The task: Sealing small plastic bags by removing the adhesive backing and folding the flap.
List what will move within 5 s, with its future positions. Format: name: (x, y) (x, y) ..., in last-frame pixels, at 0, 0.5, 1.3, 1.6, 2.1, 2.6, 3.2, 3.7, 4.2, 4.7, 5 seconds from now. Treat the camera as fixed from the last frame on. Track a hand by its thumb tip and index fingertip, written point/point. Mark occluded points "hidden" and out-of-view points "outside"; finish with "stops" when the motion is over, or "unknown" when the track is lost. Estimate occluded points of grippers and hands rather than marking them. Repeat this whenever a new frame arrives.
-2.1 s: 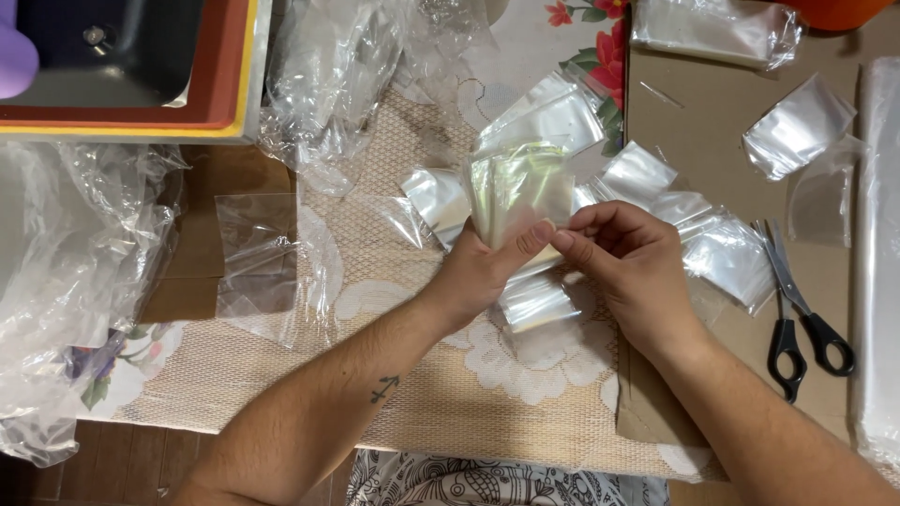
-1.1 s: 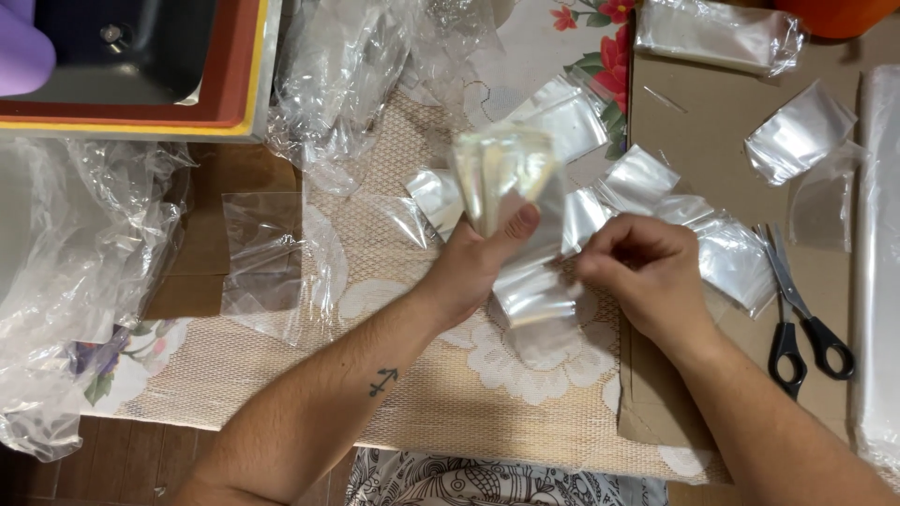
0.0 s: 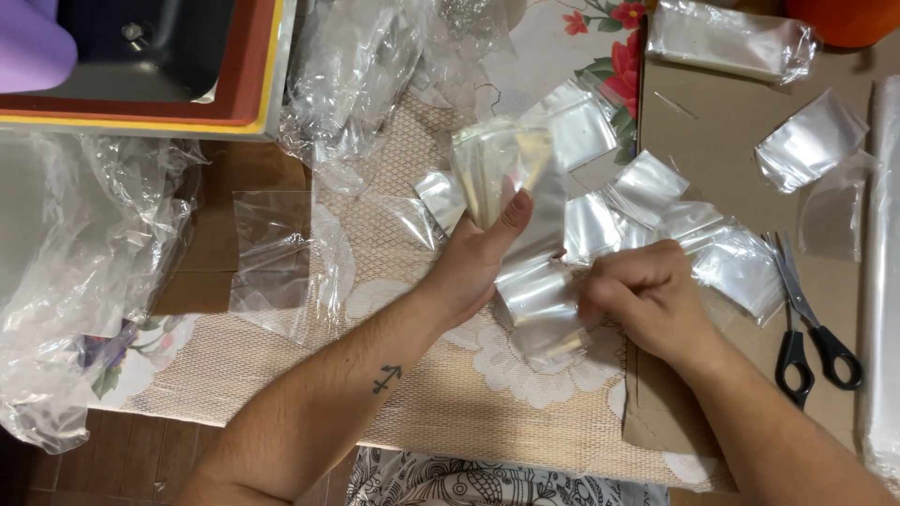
stack of small clear plastic bags: (519, 218) (543, 225) (518, 219) (553, 228) (538, 220) (523, 217) (550, 227) (517, 210) (550, 226) (542, 223) (526, 213)
left hand: (544, 187)/(533, 187) (568, 231)/(557, 218) (549, 190)/(533, 188) (578, 249)/(577, 234) (562, 211)/(554, 215) (555, 190)/(540, 185) (576, 239)/(573, 223) (519, 193)/(525, 177) (574, 253)/(565, 244) (571, 233)/(555, 230) (550, 197)/(546, 203)
right hand: (575, 282)/(574, 316) (561, 240)/(574, 238) (561, 269)/(564, 290) (553, 250)/(586, 231) (595, 227)/(599, 214) (557, 279)/(568, 285) (572, 238)/(594, 222) (588, 296)/(584, 294) (558, 259)/(591, 235) (572, 236)/(588, 219) (590, 236)/(602, 223)

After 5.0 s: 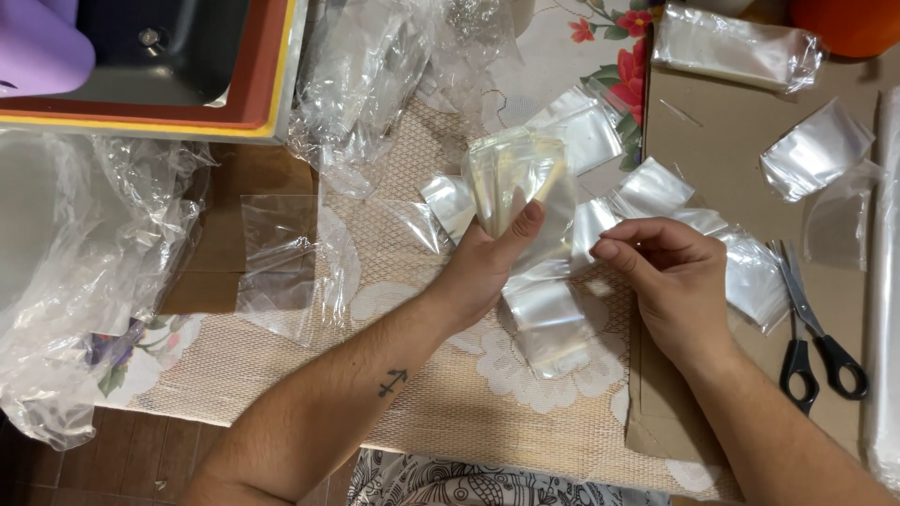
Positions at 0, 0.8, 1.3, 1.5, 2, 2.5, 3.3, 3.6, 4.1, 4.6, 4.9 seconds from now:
stack of small clear plastic bags: (532, 218) (524, 218) (558, 237) (553, 235) (522, 220) (546, 232) (535, 224) (523, 219) (554, 236) (547, 231) (524, 222)
left hand: (556, 203)/(552, 209) (555, 195)/(544, 199) (580, 257)/(579, 247) (573, 249)/(578, 237) (530, 186)/(520, 191) (566, 230)/(556, 221) (557, 212)/(560, 205) (545, 196)/(540, 195) (574, 251)/(577, 247) (559, 232)/(567, 226) (545, 193)/(542, 194)
right hand: (595, 242)/(608, 229) (562, 271)/(570, 263) (574, 247)/(603, 230) (580, 243)/(603, 222) (598, 256)/(598, 235) (576, 258)/(603, 230) (598, 235)/(613, 218) (566, 308)/(573, 294) (579, 248)/(610, 233) (597, 239)/(607, 227) (601, 256)/(611, 252)

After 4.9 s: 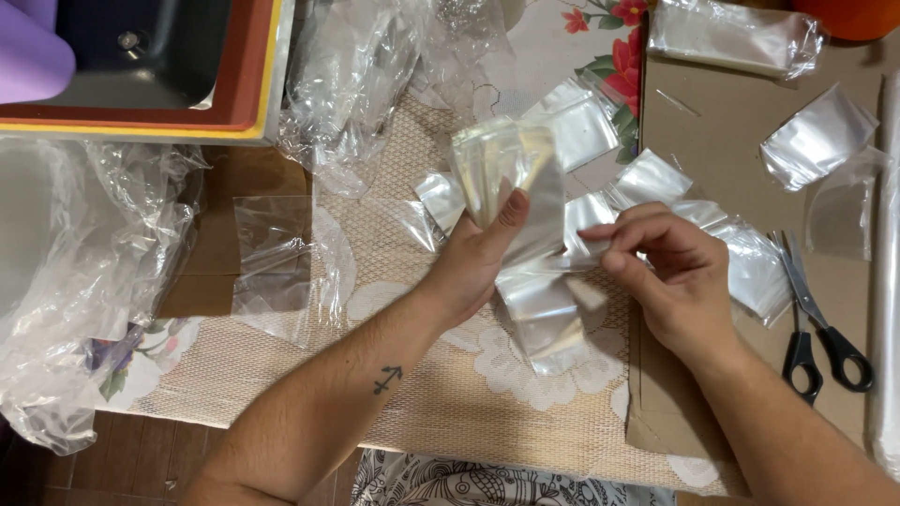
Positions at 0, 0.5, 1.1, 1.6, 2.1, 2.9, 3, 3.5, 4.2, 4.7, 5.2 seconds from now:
stack of small clear plastic bags: (519, 218) (533, 223) (542, 228) (515, 217) (555, 233) (521, 220) (518, 218) (515, 218) (553, 239) (529, 224) (546, 235)
left hand: (538, 188)/(537, 189) (555, 209)/(540, 206) (560, 233)/(561, 223) (520, 176)/(517, 182) (572, 253)/(584, 242) (532, 190)/(529, 188) (526, 186)/(522, 185) (526, 179)/(512, 172) (575, 255)/(581, 240) (533, 204)/(534, 200) (563, 240)/(557, 223)
right hand: (598, 251)/(607, 246) (577, 256)/(604, 228) (590, 235)/(603, 222) (547, 299)/(552, 306) (569, 256)/(600, 234) (593, 255)/(599, 247) (586, 273)/(594, 266) (556, 317)/(561, 311) (573, 250)/(598, 235) (612, 238)/(601, 233) (573, 254)/(601, 230)

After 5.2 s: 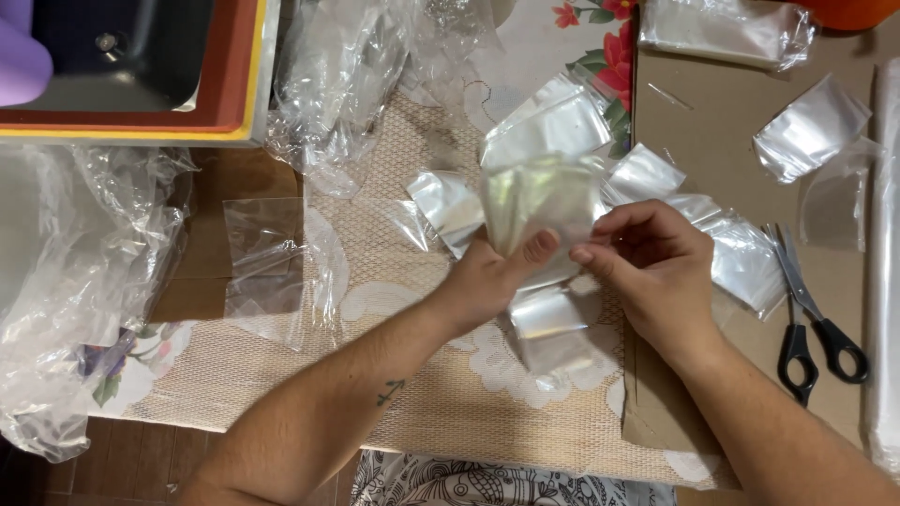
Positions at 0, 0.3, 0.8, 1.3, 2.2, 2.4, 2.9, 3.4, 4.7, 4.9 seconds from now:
stack of small clear plastic bags: (540, 231) (545, 233) (523, 220) (544, 231) (515, 220) (511, 218) (550, 237) (532, 227) (531, 225) (510, 218)
left hand: (557, 235)/(552, 219) (567, 251)/(576, 231) (531, 202)/(536, 194) (558, 233)/(553, 213) (519, 185)/(514, 183) (528, 180)/(515, 177) (570, 260)/(578, 228) (538, 218)/(548, 203) (553, 217)/(550, 200) (519, 178)/(504, 175)
right hand: (568, 250)/(595, 225) (574, 241)/(601, 217) (600, 238)/(594, 237) (565, 254)/(593, 228) (573, 268)/(578, 263) (558, 300)/(557, 302) (576, 239)/(599, 224) (593, 227)/(607, 207) (587, 232)/(600, 210) (560, 282)/(572, 258)

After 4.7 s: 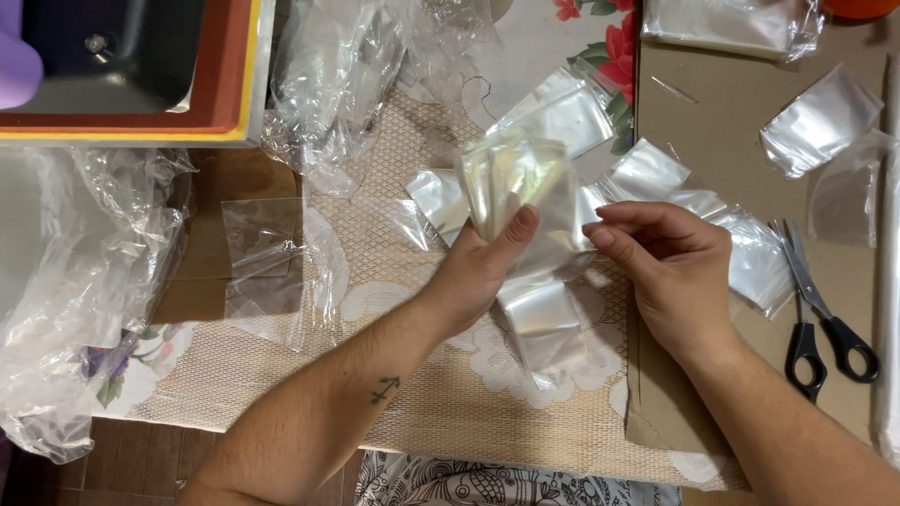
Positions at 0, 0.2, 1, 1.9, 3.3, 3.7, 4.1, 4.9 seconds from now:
stack of small clear plastic bags: (529, 224) (507, 217) (538, 230) (547, 234) (505, 216) (549, 241) (539, 233) (510, 220)
left hand: (550, 216)/(549, 197) (514, 177)/(502, 173) (554, 251)/(562, 228) (568, 260)/(567, 221) (505, 181)/(507, 168) (562, 265)/(576, 243) (557, 255)/(563, 236) (531, 189)/(525, 188)
right hand: (587, 230)/(599, 207) (559, 281)/(571, 256) (569, 242)/(587, 224) (576, 245)/(608, 218) (561, 290)/(562, 263) (568, 249)/(603, 224) (578, 235)/(594, 219) (574, 258)/(578, 266)

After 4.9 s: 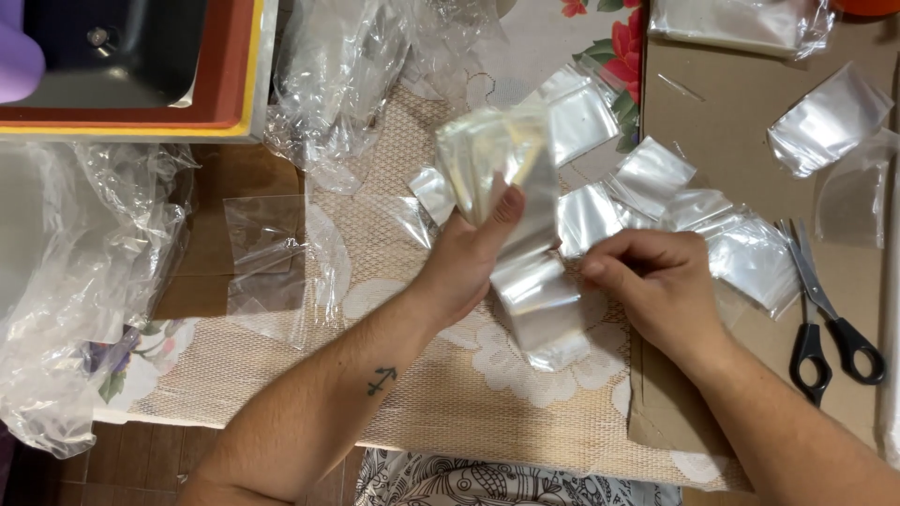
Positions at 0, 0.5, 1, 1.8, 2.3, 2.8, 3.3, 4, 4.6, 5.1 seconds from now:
stack of small clear plastic bags: (513, 216) (551, 236) (530, 223) (545, 231) (532, 222) (516, 217) (546, 231) (513, 216) (540, 229) (510, 215)
left hand: (535, 185)/(529, 184) (560, 253)/(577, 243) (550, 213)/(540, 202) (556, 243)/(557, 210) (541, 226)/(547, 212) (519, 196)/(518, 183) (563, 248)/(573, 225) (520, 185)/(524, 171) (557, 248)/(571, 220) (521, 183)/(521, 171)
right hand: (577, 255)/(582, 264) (571, 254)/(601, 249) (589, 226)/(589, 227) (560, 251)/(583, 249) (593, 229)/(588, 229) (607, 314)/(591, 309) (575, 239)/(589, 248) (588, 246)/(587, 254) (561, 250)/(582, 256) (597, 244)/(586, 243)

